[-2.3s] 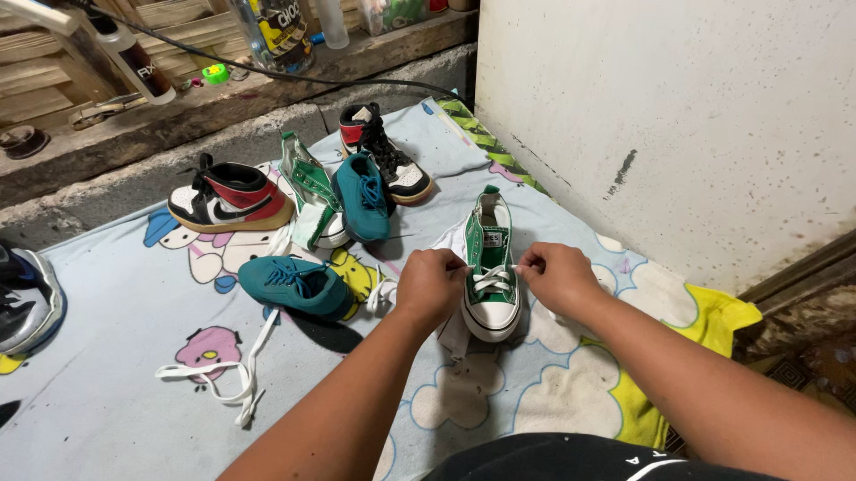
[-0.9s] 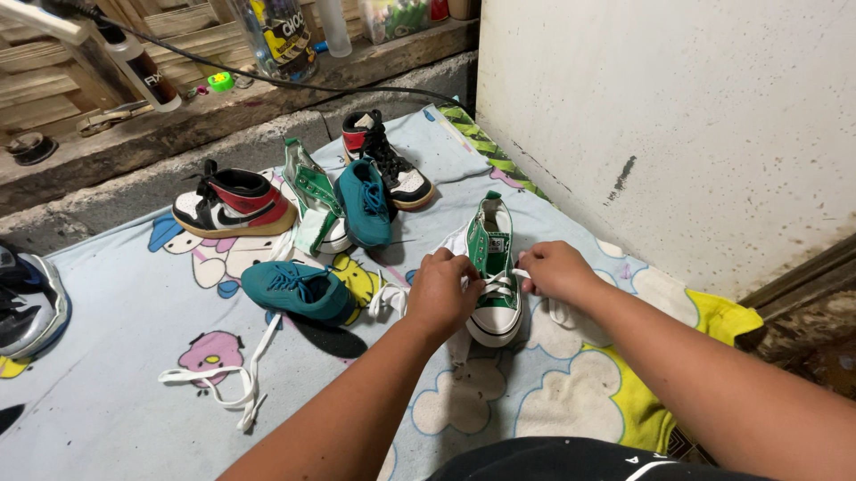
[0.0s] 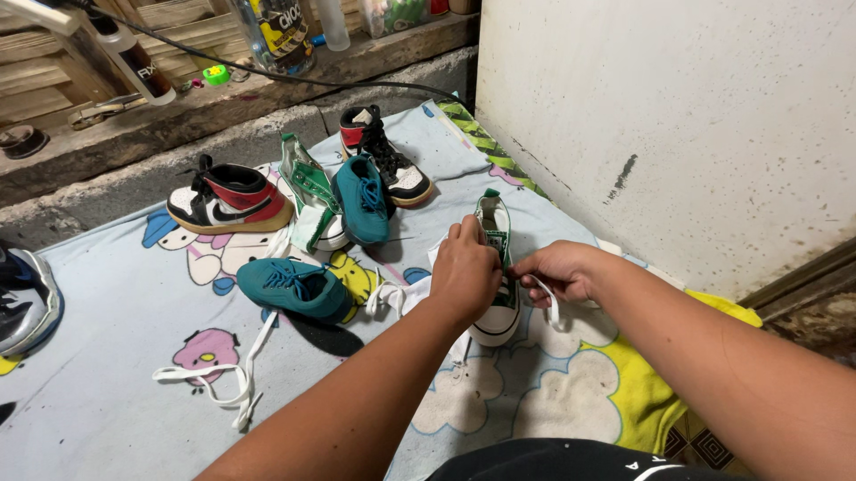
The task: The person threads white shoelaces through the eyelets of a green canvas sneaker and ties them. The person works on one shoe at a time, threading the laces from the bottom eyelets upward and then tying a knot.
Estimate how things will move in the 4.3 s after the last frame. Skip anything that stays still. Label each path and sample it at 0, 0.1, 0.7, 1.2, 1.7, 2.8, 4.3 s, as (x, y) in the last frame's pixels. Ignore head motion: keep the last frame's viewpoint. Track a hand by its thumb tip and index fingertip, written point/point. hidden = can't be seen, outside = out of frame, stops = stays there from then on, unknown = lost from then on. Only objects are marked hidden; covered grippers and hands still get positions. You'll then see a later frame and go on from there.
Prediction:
white shoelace: (527, 281) (527, 281) (535, 291) (494, 280) stops
left hand: (496, 274)/(495, 270) (495, 276)/(488, 269) (486, 281)/(488, 279) (468, 288)/(463, 282) (486, 279)/(487, 269) (454, 268)/(447, 271) (490, 292)/(464, 289)
right hand: (512, 268)/(517, 275) (511, 269)/(517, 274) (512, 264)/(514, 275) (516, 270)/(523, 280) (519, 272)/(522, 273) (522, 268)/(523, 272) (521, 300)/(537, 304)

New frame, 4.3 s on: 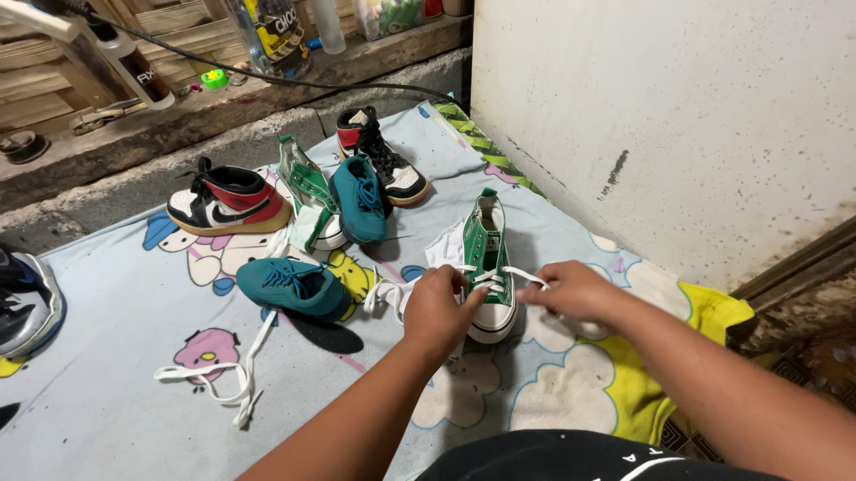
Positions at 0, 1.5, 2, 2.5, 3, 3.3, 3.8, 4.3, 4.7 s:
white shoelace: (494, 279) (496, 282) (507, 310) (527, 291) (529, 309) (510, 301) (500, 283) (482, 278) (479, 276)
left hand: (485, 289)/(460, 287) (436, 292)/(440, 297) (493, 243)/(501, 263) (500, 227)/(526, 268) (559, 347)/(586, 345) (470, 266)/(459, 271) (483, 262)/(467, 264) (465, 260)/(464, 261) (467, 261)/(464, 262)
right hand: (517, 297)/(532, 301) (654, 165)/(590, 182) (510, 267)/(505, 250) (524, 236)/(520, 220) (579, 154)/(570, 150) (529, 228)/(522, 230) (502, 263)/(508, 259) (492, 271)/(496, 266) (488, 265)/(491, 265)

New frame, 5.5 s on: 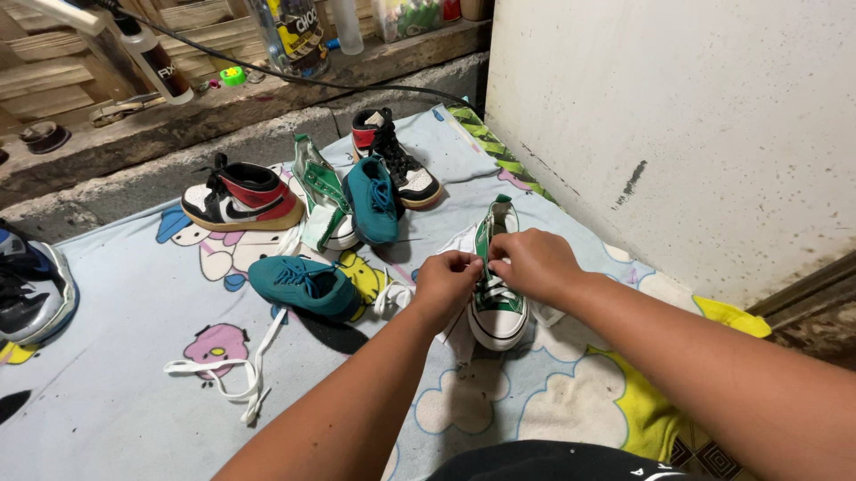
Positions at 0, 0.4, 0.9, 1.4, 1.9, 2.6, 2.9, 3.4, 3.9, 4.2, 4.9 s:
white shoelace: (496, 289) (498, 273) (482, 272) (499, 282) (484, 276) (493, 284) stops
left hand: (481, 261)/(482, 265) (438, 254)/(439, 258) (342, 221)/(343, 228) (481, 268)/(475, 262) (401, 244)/(397, 246) (478, 268)/(474, 262) (452, 258)/(449, 255) (471, 253)/(468, 256) (487, 268)/(474, 273) (475, 262)/(467, 259) (472, 268)/(468, 254)
right hand: (490, 266)/(494, 261) (518, 239)/(507, 234) (547, 235)/(537, 227) (540, 318)/(546, 302) (507, 324)/(532, 317) stops

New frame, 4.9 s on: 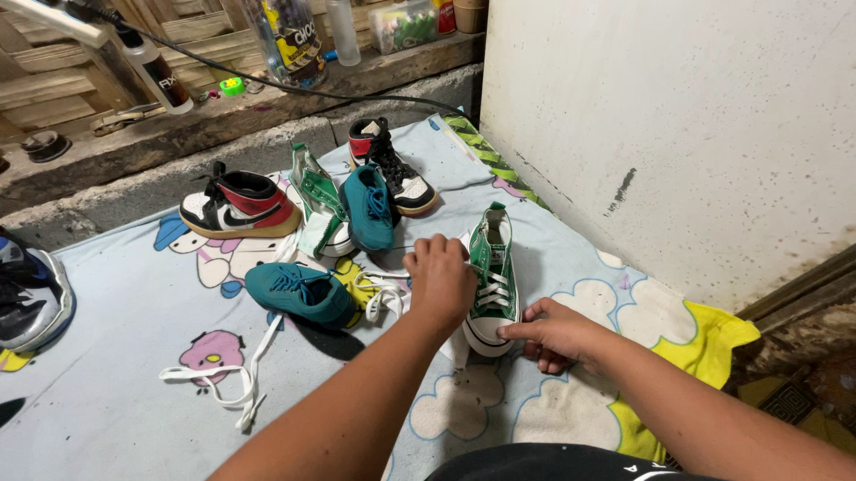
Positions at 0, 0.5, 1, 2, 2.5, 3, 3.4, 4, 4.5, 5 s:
white shoelace: (491, 290) (492, 288) (489, 290) (461, 273) (465, 306) (481, 319) (489, 306) (466, 311) (446, 311) (443, 314)
left hand: (467, 273)/(463, 259) (475, 294)/(467, 285) (478, 286)/(461, 305) (316, 197)/(324, 209) (307, 176)/(319, 168) (435, 252)/(435, 246) (481, 325)/(475, 363) (425, 241)/(437, 250) (308, 182)/(331, 185) (284, 165)/(300, 170)
right hand: (501, 332)/(525, 324) (502, 329)/(527, 321) (505, 329)/(525, 305) (494, 302)/(499, 306) (497, 349)/(505, 340) (479, 358)/(490, 361) (480, 344)/(488, 347) (471, 335)/(477, 351) (470, 344)/(475, 356) (472, 352)/(480, 361)

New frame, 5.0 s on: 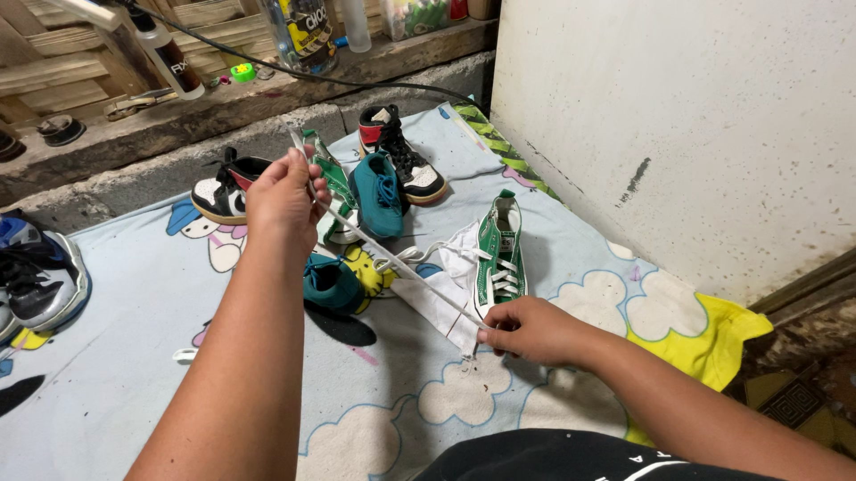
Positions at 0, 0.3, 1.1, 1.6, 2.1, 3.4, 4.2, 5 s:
white shoelace: (452, 299) (458, 307) (469, 292) (490, 280) (502, 273) (515, 270) (503, 267) (499, 272)
left hand: (297, 149)/(312, 155) (365, 190)/(371, 196) (473, 284)/(468, 286) (482, 276)/(473, 279) (494, 260)/(490, 256) (505, 257)/(508, 256) (449, 266)/(470, 241) (457, 289)/(461, 287)
right hand: (481, 337)/(488, 347) (482, 330)/(476, 308) (483, 279)/(481, 279) (516, 268)/(510, 268) (509, 255)/(526, 259) (523, 263)/(519, 262) (566, 272)/(568, 260) (533, 271)/(539, 269)

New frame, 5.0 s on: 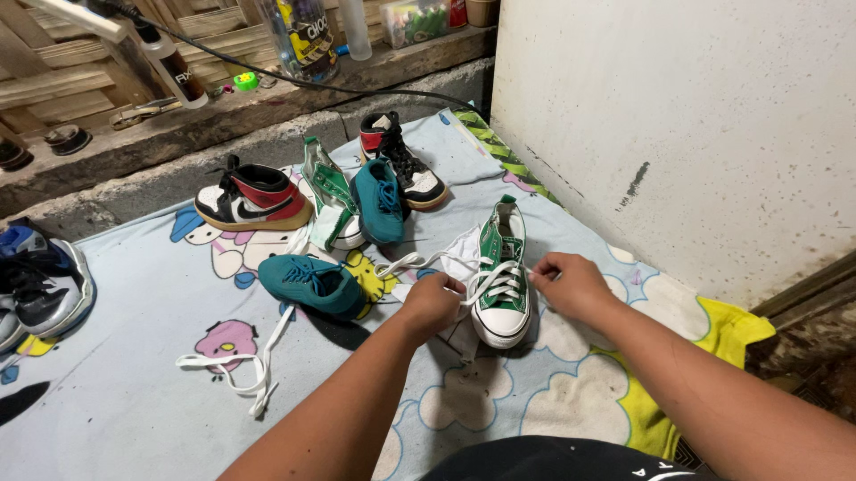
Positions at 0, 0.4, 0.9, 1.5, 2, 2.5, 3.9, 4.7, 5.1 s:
white shoelace: (498, 281) (500, 278) (499, 280) (509, 280) (502, 283) (503, 282) (507, 282) (517, 279) (516, 273)
left hand: (456, 298)/(459, 296) (453, 291)/(459, 282) (470, 270)/(471, 247) (483, 266)/(477, 266) (483, 267)/(476, 267) (472, 269)/(471, 271) (496, 273)/(497, 263) (500, 283)/(509, 272) (499, 273)/(499, 267)
right hand: (532, 279)/(537, 277) (586, 300)/(598, 293) (523, 270)/(528, 268) (595, 288)/(601, 293) (521, 274)/(526, 269) (547, 273)/(551, 273) (527, 262)/(531, 278) (528, 268)/(528, 273) (528, 261)/(524, 262)

